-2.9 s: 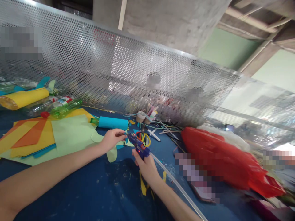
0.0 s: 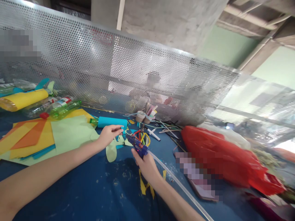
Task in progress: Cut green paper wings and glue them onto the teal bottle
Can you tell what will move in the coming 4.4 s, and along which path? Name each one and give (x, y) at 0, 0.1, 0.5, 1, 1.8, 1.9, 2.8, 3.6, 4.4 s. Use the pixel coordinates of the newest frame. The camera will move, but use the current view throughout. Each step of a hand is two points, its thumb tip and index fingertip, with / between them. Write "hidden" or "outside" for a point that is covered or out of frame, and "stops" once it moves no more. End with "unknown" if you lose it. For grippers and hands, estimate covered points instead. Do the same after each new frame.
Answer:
dark blue glue gun: (138, 145) (138, 146) (139, 146) (139, 146) (139, 145) (141, 145) (159, 146) (164, 157) (164, 157)
small teal paper piece: (123, 130) (123, 131) (124, 131) (124, 131) (123, 130) (123, 130) (125, 134) (127, 135) (126, 136)
left hand: (123, 130)/(124, 127) (124, 131)/(124, 128) (124, 132)/(125, 129) (124, 132)/(125, 129) (122, 128)/(123, 125) (122, 127)/(122, 125) (125, 131)/(123, 128) (127, 132)/(125, 130) (126, 136)/(124, 134)

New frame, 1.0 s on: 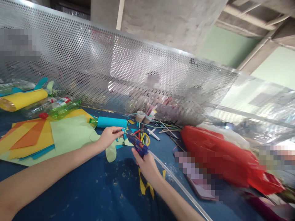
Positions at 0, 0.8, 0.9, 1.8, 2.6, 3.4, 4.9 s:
dark blue glue gun: (138, 145) (138, 145) (141, 145) (158, 146) (163, 156) stops
small teal paper piece: (124, 131) (122, 130) (122, 130) (125, 134) (126, 135) stops

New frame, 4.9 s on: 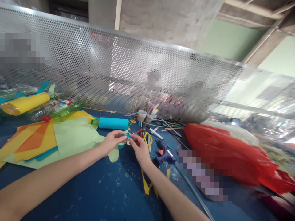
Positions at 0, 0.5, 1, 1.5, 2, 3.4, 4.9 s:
left hand: (127, 137)/(126, 134) (128, 138)/(127, 137) (128, 136)/(127, 137) (129, 139)/(128, 137) (126, 136)/(126, 136) (126, 135)/(126, 135) (118, 136)/(117, 135)
right hand: (130, 139)/(129, 136) (129, 139)/(129, 137) (130, 138)/(130, 138) (130, 139)/(130, 139) (131, 138)/(130, 139) (130, 137)/(130, 139) (134, 138)/(135, 138)

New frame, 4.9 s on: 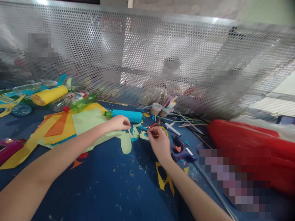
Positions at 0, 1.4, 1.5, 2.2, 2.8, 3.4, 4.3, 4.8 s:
left hand: (131, 128)/(131, 128) (133, 128)/(135, 127) (130, 125)/(132, 124) (111, 115)/(114, 114) (102, 120)/(104, 111) (119, 133)/(124, 126) (128, 146)/(131, 133) (123, 134)/(128, 133)
right hand: (148, 132)/(150, 132) (153, 135)/(155, 137) (154, 135)/(157, 136) (150, 134)/(152, 135) (148, 135)/(149, 135) (145, 136)/(145, 136) (155, 132)/(153, 132) (165, 132)/(162, 131)

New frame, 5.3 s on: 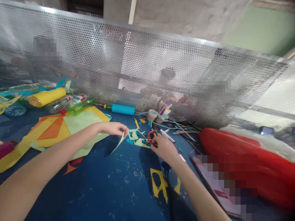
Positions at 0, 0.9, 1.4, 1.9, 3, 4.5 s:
dark blue glue gun: (181, 159) (181, 159) (176, 139) (171, 119) (163, 137) (151, 138)
light green paper wing: (120, 142) (134, 156) (143, 158) (143, 158) (135, 156) (131, 138)
left hand: (122, 135)/(124, 139) (135, 147)/(139, 144) (179, 168)/(178, 157) unknown
right hand: (153, 144)/(154, 146) (169, 144)/(174, 149) (169, 139)/(172, 143) (161, 127)/(167, 138) (156, 136)/(154, 137) (140, 141)/(143, 140)

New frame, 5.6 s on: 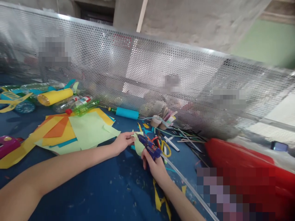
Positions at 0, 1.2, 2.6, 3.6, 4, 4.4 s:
right hand: (144, 148)/(143, 158) (143, 148)/(145, 165) (142, 149)/(144, 168) (143, 148)/(144, 163) unknown

